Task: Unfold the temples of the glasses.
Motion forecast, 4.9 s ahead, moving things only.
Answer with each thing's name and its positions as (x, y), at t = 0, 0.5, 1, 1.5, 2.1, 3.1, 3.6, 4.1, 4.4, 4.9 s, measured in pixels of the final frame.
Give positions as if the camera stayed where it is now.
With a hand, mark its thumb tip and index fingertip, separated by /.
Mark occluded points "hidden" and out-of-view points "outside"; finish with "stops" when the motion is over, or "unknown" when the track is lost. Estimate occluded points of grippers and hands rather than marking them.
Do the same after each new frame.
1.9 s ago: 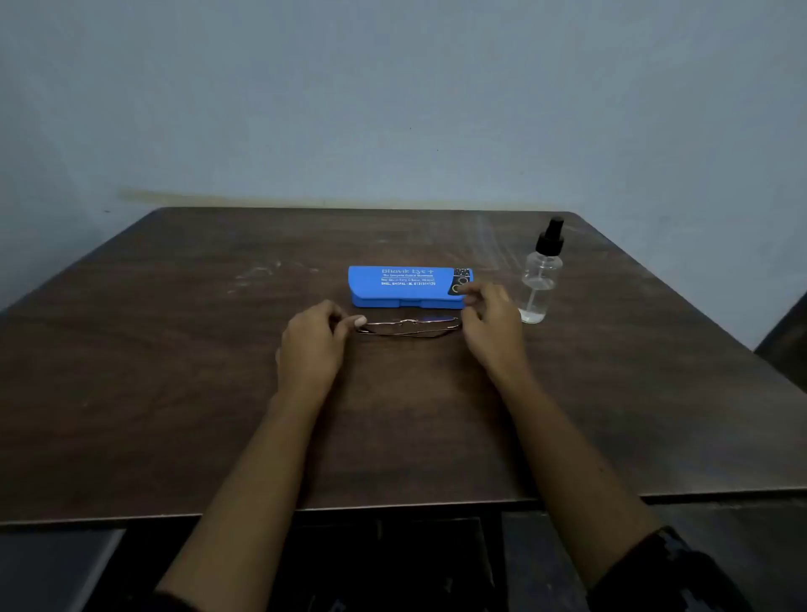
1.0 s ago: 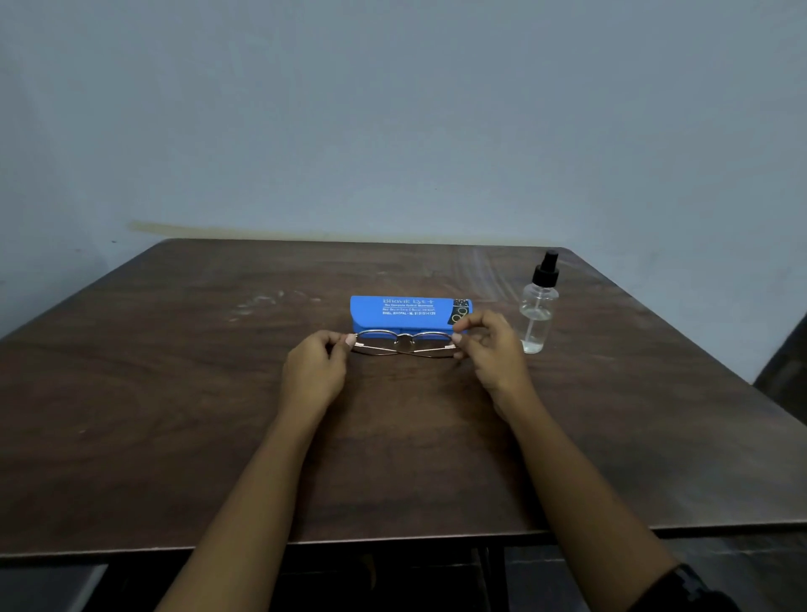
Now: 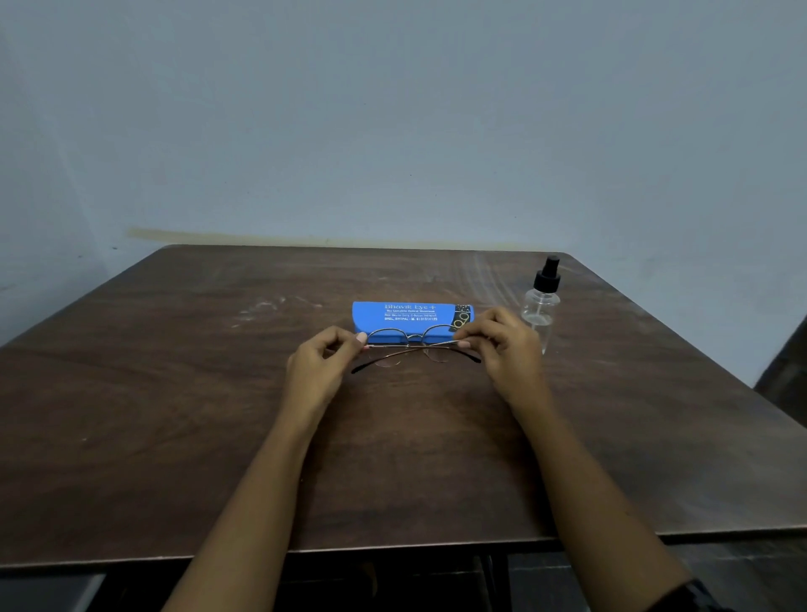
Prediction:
left hand: (363, 331)/(363, 354) (366, 333)/(364, 336) (372, 342)/(381, 351) (373, 341)/(382, 333) (363, 333)/(375, 330) (358, 339)/(366, 328) (353, 336)/(360, 326) (358, 345)/(362, 339) (352, 342)/(356, 346) (357, 331)/(365, 331)
right hand: (470, 337)/(461, 334) (465, 337)/(459, 330) (460, 349)/(454, 341) (463, 348)/(459, 342) (457, 351)/(456, 345) (458, 344)/(454, 345) (464, 338)/(461, 337) (464, 336)/(462, 332) (464, 334)/(462, 328) (513, 306)/(510, 293)

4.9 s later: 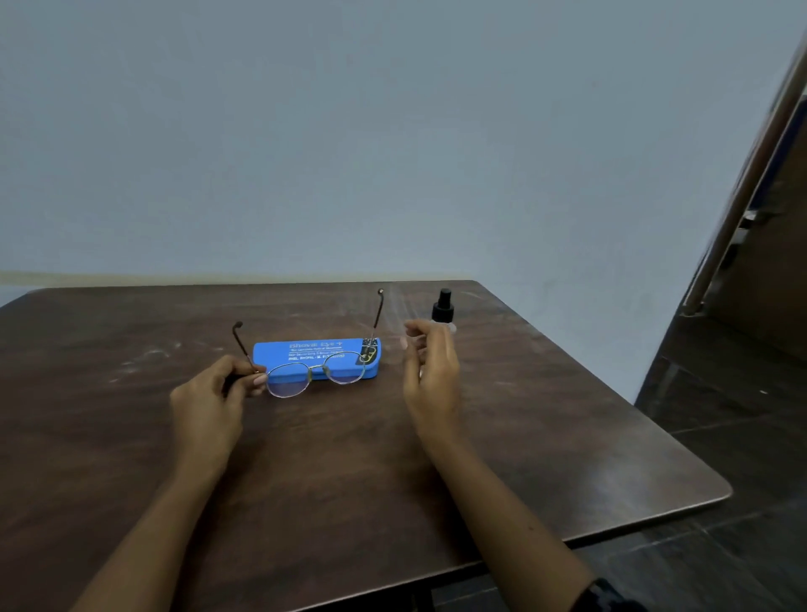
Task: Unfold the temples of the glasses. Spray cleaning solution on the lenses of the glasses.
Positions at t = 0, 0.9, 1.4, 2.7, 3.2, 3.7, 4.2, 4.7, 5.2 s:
wire-frame glasses: (315, 370) (322, 373) (308, 367) (272, 348) stops
clear spray bottle with black nozzle: (441, 322) (438, 340) (417, 347) (305, 389) (302, 394) (316, 382) (333, 375) stops
left hand: (252, 376)/(260, 376) (263, 376)/(269, 375) (243, 372)/(253, 372) (203, 372)/(219, 362) (203, 376)/(219, 364) (200, 376)/(217, 363) (199, 377)/(212, 366) stops
right hand: (408, 340)/(405, 327) (414, 354)/(447, 315) (399, 365)/(431, 294) (281, 387)/(259, 338) (279, 393)/(258, 345) (295, 378)/(279, 307) (311, 372)/(304, 322) (313, 372)/(304, 318) (317, 369)/(309, 311)

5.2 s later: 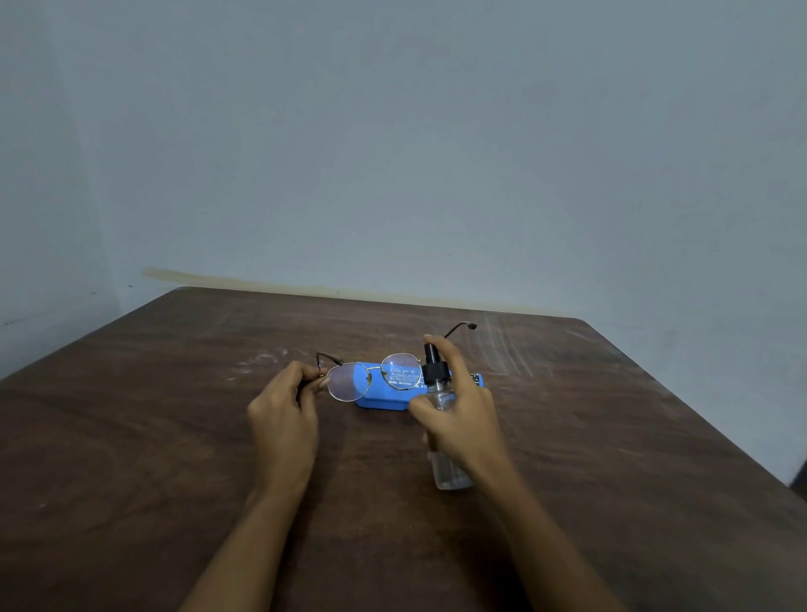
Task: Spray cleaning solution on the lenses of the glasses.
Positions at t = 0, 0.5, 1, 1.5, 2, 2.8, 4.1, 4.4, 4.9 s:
wire-frame glasses: (376, 372) (371, 372) (368, 346) (347, 329) (355, 345) (363, 349) (373, 362) stops
clear spray bottle with black nozzle: (443, 409) (431, 407) (409, 419) (378, 407) (385, 411) (385, 420) (433, 397) stops
left hand: (304, 390)/(320, 379) (310, 375)/(317, 374) (323, 384)/(328, 379) (313, 381)/(321, 377) (311, 387)/(322, 379) (314, 392)/(325, 383) (318, 398)/(330, 388) stops
right hand: (422, 402)/(420, 339) (410, 398)/(408, 329) (387, 408)/(382, 344) (349, 400)/(355, 329) (357, 409)/(347, 348) (359, 419)/(344, 356) (410, 388)/(404, 333) stops

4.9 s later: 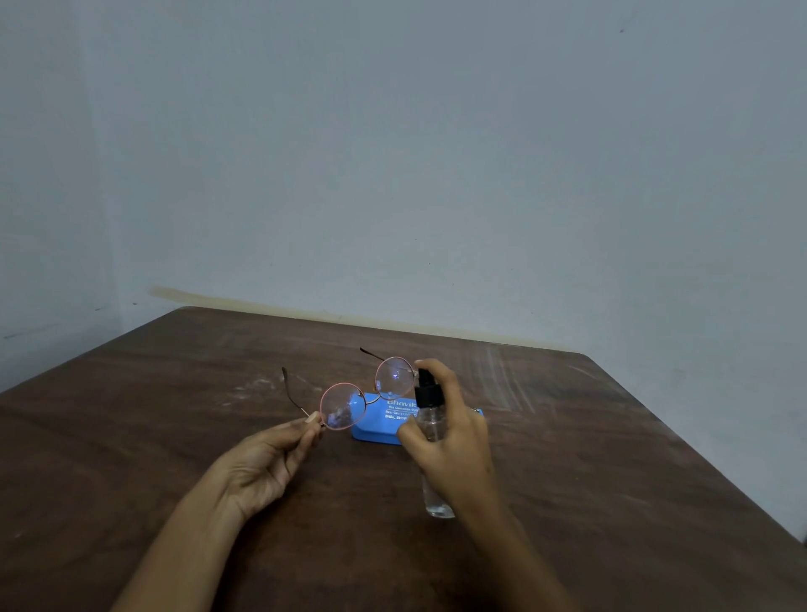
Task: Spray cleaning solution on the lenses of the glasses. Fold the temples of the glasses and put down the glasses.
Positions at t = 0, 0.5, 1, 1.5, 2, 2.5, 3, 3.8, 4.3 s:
wire-frame glasses: (372, 395) (371, 395) (376, 401) (387, 416) (399, 424) (402, 433) (406, 443) stops
clear spray bottle with black nozzle: (434, 433) (434, 430) (460, 410) (542, 410) (548, 423) stops
left hand: (311, 429)/(323, 421) (315, 430)/(327, 419) (323, 429)/(331, 422) (333, 431)/(340, 428) (343, 429)/(348, 429) (346, 432)/(348, 433) (349, 434)/(352, 436) (342, 441)/(353, 439) (351, 450)/(355, 431)
right hand: (410, 424)/(408, 364) (408, 417)/(424, 342) (451, 414)/(469, 365) (523, 407)/(560, 373) (530, 422)/(569, 390) (550, 394)/(559, 368) (460, 413)/(453, 409) (478, 435)/(462, 440) (468, 460)/(460, 454)

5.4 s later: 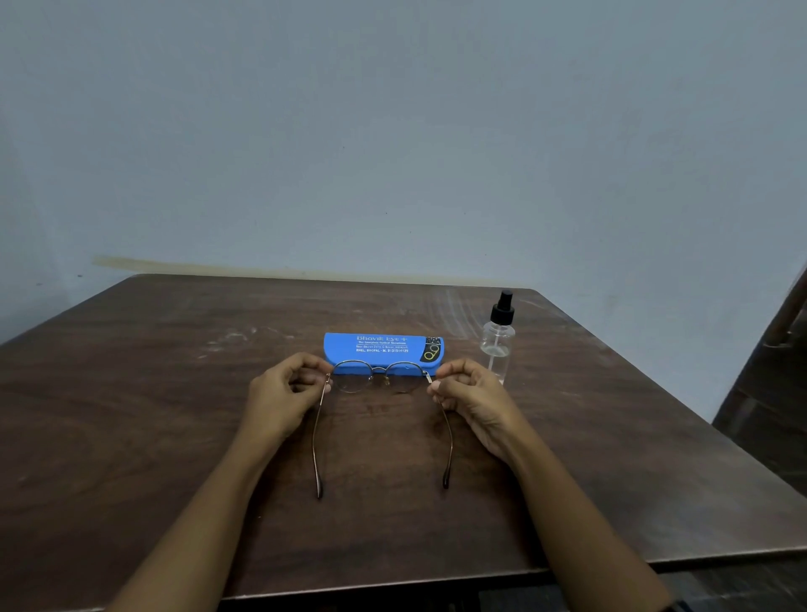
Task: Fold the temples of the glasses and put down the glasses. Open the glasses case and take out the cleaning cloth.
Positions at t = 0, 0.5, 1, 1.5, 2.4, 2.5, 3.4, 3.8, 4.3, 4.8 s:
blue glasses case: (383, 353) (383, 353) (383, 353) (381, 353) (373, 337) (375, 335) (366, 330) (367, 333) (372, 340) (376, 340)
left hand: (328, 388)/(332, 372) (324, 388)/(326, 377) (300, 363)/(309, 356) (331, 361)/(324, 328) (341, 344)/(325, 311) (342, 338)/(325, 308) (338, 329)/(330, 311) (335, 337)/(320, 309) (337, 351)/(331, 313) (336, 350)/(329, 312)
right hand: (432, 389)/(437, 375) (432, 386)/(435, 373) (455, 369)/(444, 364) (438, 367)/(425, 329) (394, 345)/(394, 321) (386, 342)/(385, 321) (379, 325)/(376, 322) (381, 331)/(375, 324) (389, 318)/(394, 302) (424, 325)/(411, 301)

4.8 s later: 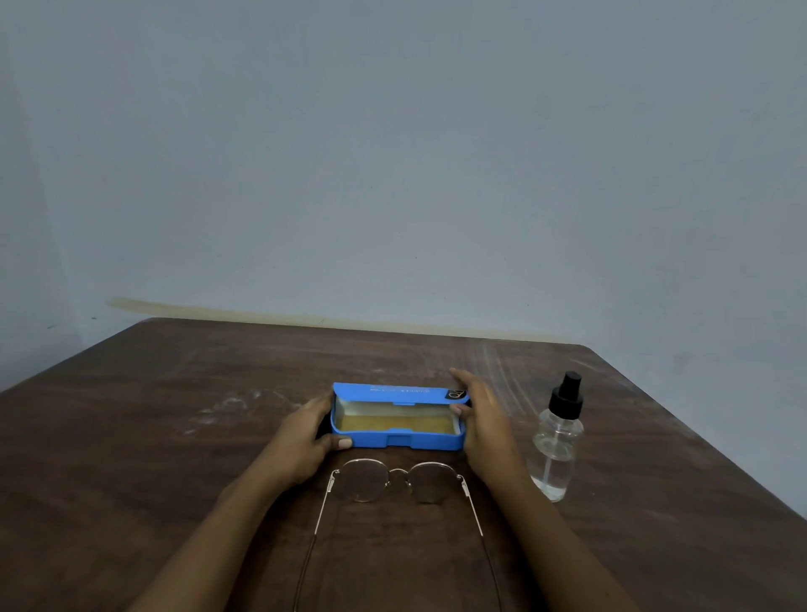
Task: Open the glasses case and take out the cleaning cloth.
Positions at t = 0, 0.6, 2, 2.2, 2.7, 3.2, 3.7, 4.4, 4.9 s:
yellow cleaning cloth: (397, 424) (397, 424) (397, 424) (393, 425) (393, 424) (393, 422) (401, 411) (393, 402) (386, 387)
left hand: (349, 431)/(343, 380) (348, 430)/(339, 374) (347, 434)/(335, 379) (347, 435)/(336, 381) (347, 435)/(334, 379) (348, 440)/(334, 383) (355, 432)/(336, 385) (343, 389)/(331, 368) (387, 396)/(389, 382)
right hand: (460, 403)/(444, 372) (465, 371)/(460, 371) (443, 412)/(450, 412) (445, 411)/(451, 414) (444, 412)/(449, 417) (440, 411)/(443, 422) (436, 394)/(439, 399) (423, 378)/(417, 365) (414, 359)/(404, 346)

